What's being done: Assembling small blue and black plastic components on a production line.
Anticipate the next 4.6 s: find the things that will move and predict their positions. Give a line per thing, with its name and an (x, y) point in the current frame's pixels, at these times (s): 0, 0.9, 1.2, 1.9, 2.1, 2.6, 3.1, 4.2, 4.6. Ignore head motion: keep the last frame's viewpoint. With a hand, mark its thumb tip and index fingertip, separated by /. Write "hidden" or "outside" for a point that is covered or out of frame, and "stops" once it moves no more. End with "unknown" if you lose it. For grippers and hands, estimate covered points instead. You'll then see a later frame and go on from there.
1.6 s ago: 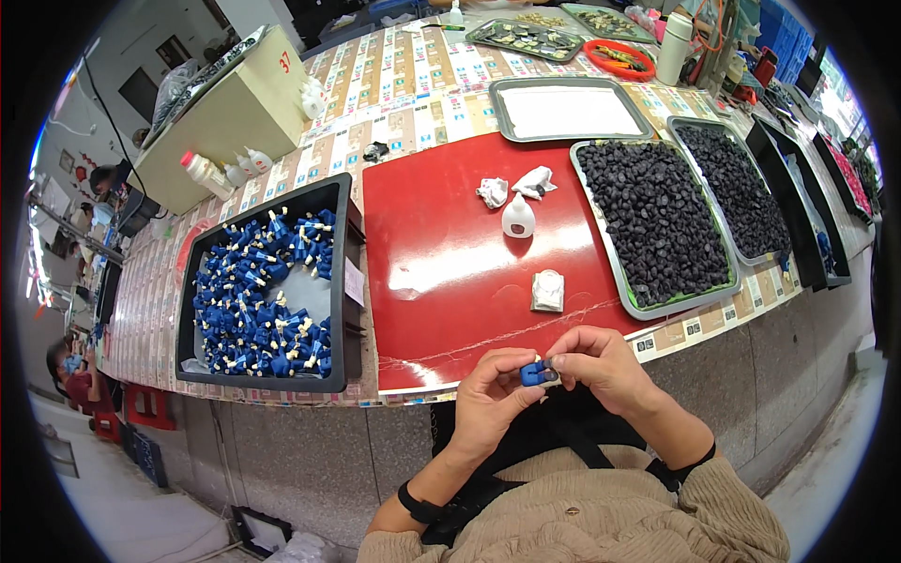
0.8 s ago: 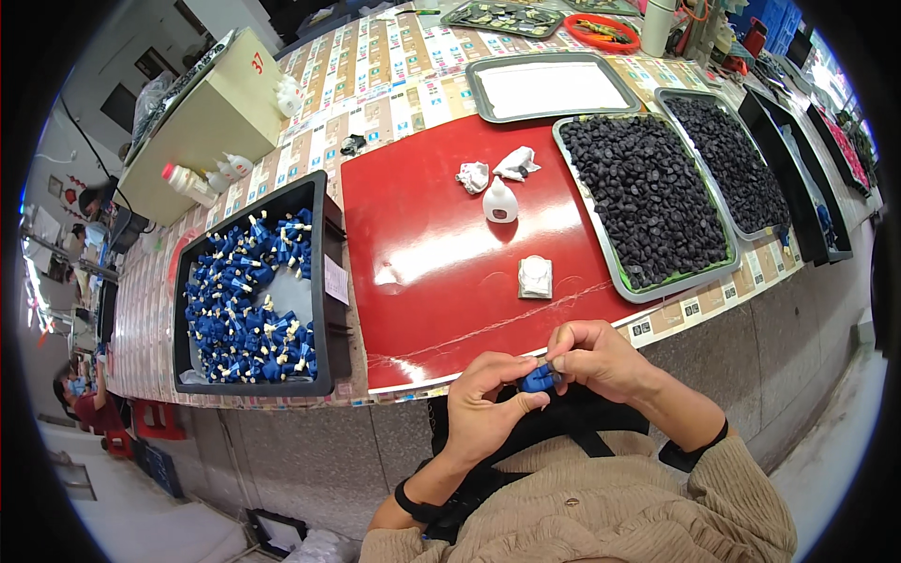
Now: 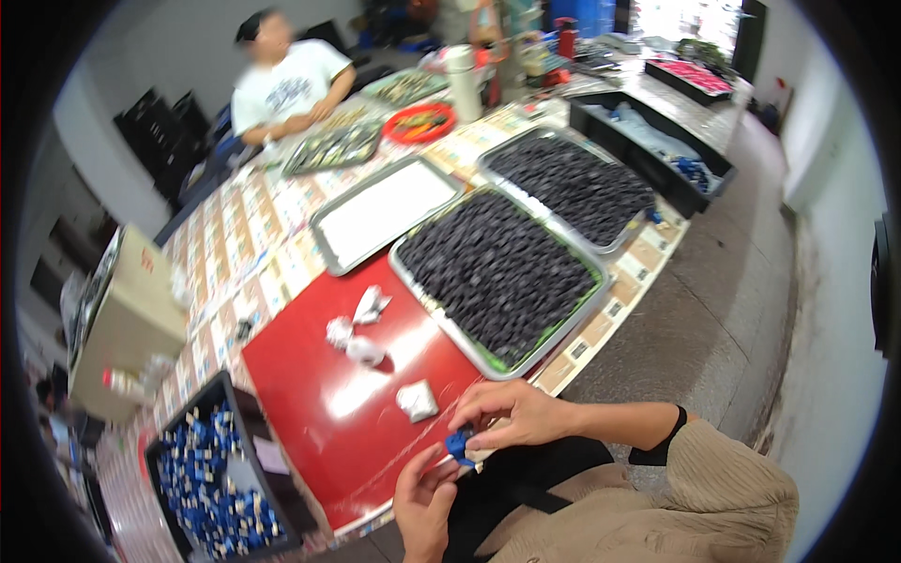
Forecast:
blue toy figure body: hidden hidden hidden hidden hidden (239, 484) (376, 469) (423, 462) (427, 466)
small black plastic piece: hidden hidden hidden hidden hidden hidden (475, 370) (425, 377) (421, 377)
left hand: (459, 481)/(443, 458) (259, 521)/(248, 511) (241, 515)/(235, 504) (249, 496)/(243, 495) (256, 492)/(245, 487) (245, 492)/(230, 478) (385, 474)/(375, 450) (423, 472)/(417, 446) (420, 477)/(418, 449)

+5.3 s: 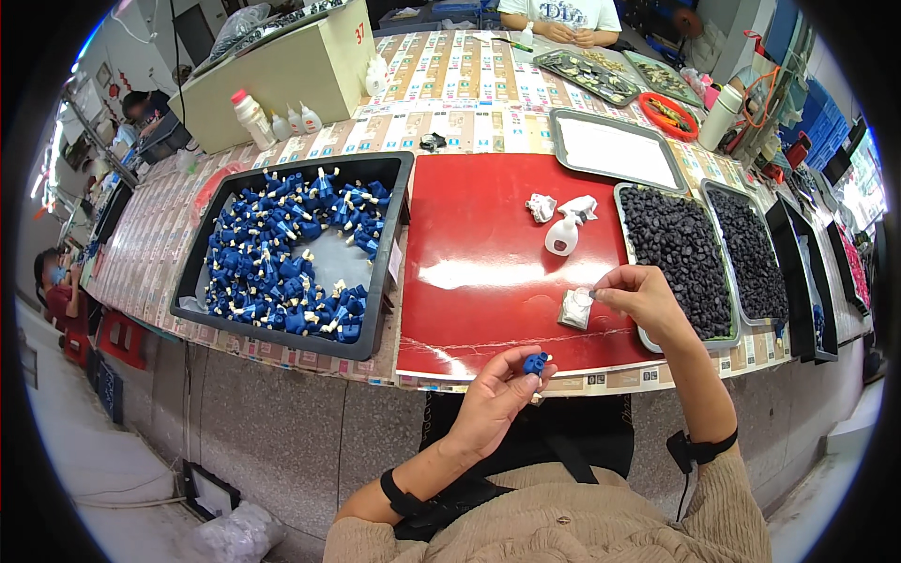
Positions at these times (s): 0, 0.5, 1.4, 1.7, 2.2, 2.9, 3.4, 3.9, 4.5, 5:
blue toy figure body: (535, 366) (538, 366) (552, 372) (554, 380) (562, 396) (527, 370) (533, 369) stops
small black plastic piece: (593, 293) (595, 313) (568, 372) (571, 382) (577, 400) hidden hidden hidden hidden hidden
left hand: (534, 376)/(540, 350) (536, 377)/(541, 350) (552, 386)/(552, 358) (553, 393)/(554, 361) (555, 411)/(562, 379) (532, 385)/(528, 353) (528, 374)/(536, 349) (529, 380)/(537, 356) stops
right hand: (600, 295)/(599, 294) (600, 315)/(598, 312) (574, 373)/(572, 368) (576, 383)/(575, 379) (584, 401)/(586, 396) (666, 331)/(664, 326) (746, 289)/(746, 284) (743, 292)/(741, 285) (718, 292)/(710, 281) (631, 312)/(625, 307)

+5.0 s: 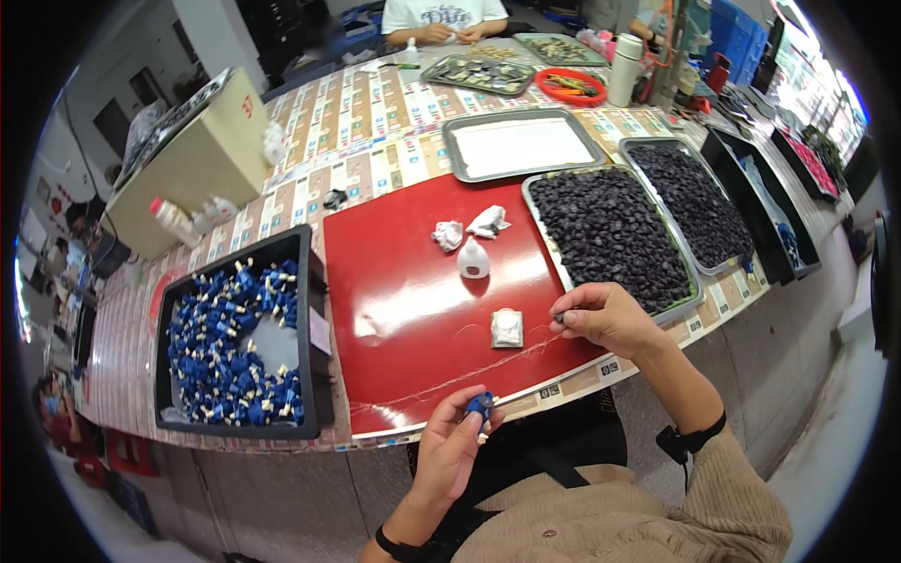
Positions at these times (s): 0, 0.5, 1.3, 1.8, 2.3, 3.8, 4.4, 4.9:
blue toy figure body: (480, 408) (480, 409) (478, 407) (485, 405) (497, 410) (520, 438) (574, 485) (578, 477)
small black plastic piece: (559, 318) (518, 310) (518, 309) (524, 335) (509, 399) (537, 428) (577, 463) hidden
left hand: (476, 414)/(480, 390) (476, 415)/(481, 391) (475, 416)/(479, 390) (481, 416)/(482, 388) (500, 425)/(492, 393) (524, 453)/(517, 418) (554, 475)/(576, 465) (558, 467)/(575, 460)
right hand: (565, 317)/(558, 313) (525, 309)/(525, 307) (525, 308)/(528, 309) (528, 334)/(529, 333) (516, 393)/(514, 392) (554, 426)/(542, 417) (595, 466)/(586, 456) (600, 490)/(587, 458)

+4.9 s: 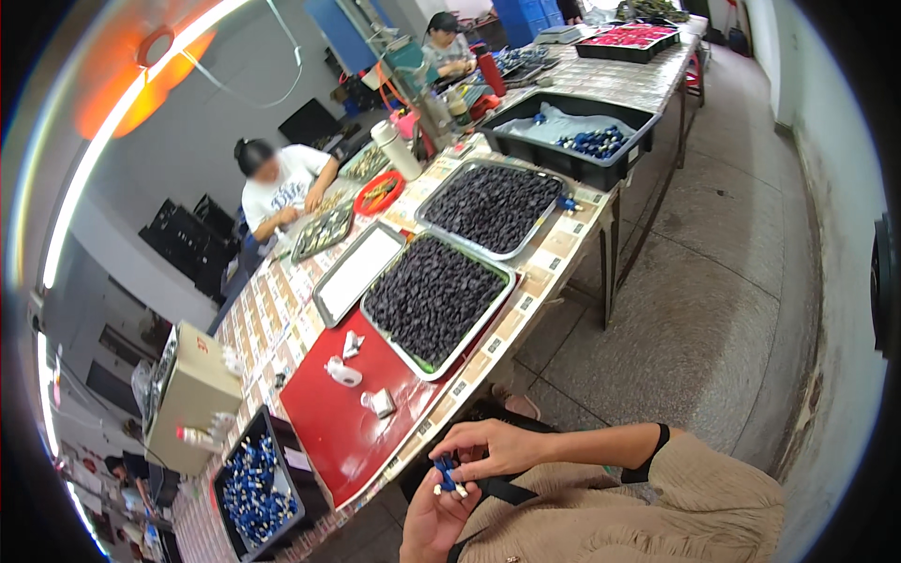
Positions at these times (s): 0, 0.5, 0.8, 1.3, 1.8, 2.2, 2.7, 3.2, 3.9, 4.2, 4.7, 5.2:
blue toy figure body: (448, 473) (546, 211) (611, 147) hidden hidden hidden hidden hidden hidden hidden hidden hidden
small white glue bottle: (345, 374) (345, 374) (345, 374) (345, 374) (345, 374) (345, 374) (345, 374) (345, 374) (372, 365) (385, 377) (372, 377) (357, 379)
left hand: (433, 472)/(453, 463) (427, 472)/(441, 461) (395, 483)/(403, 472) (388, 474)/(395, 468) (373, 479)/(379, 471) (297, 481)/(296, 474) (297, 494)/(291, 486) (310, 501)/(305, 492) (308, 499)/(299, 486) stops
right hand: (456, 476)/(436, 457) (553, 217)/(556, 208) (611, 150)/(617, 138) (589, 158)/(594, 141) (545, 212)/(542, 206) (498, 300)/(494, 299) (456, 308)/(451, 306) (382, 354)/(375, 343) (391, 369)/(372, 360) (410, 378)/(384, 368) (394, 365)/(374, 370) (379, 371)/(362, 374)

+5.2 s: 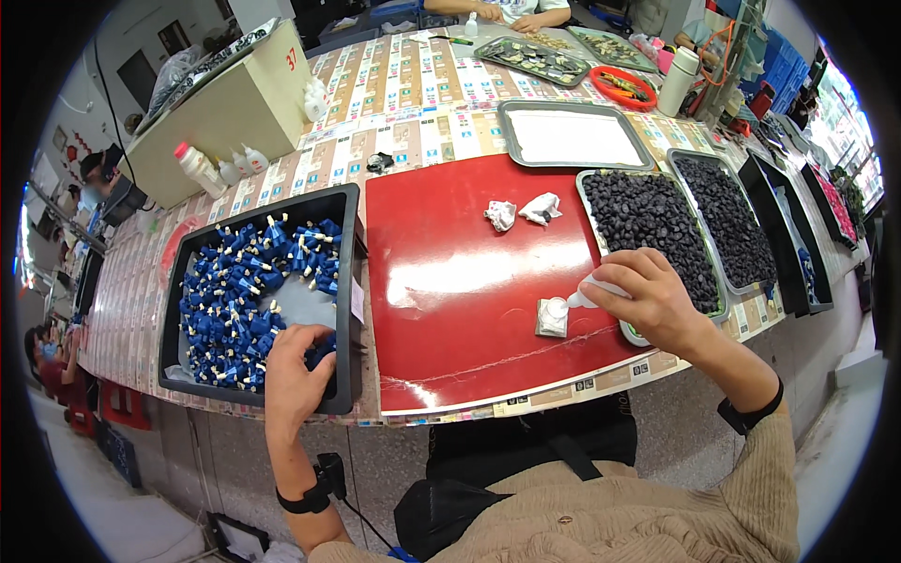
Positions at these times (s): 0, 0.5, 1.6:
small white glue bottle: (595, 293) (588, 292) (577, 278)
right hand: (613, 300)/(594, 286) (603, 300)/(590, 289) (599, 276)/(582, 266)

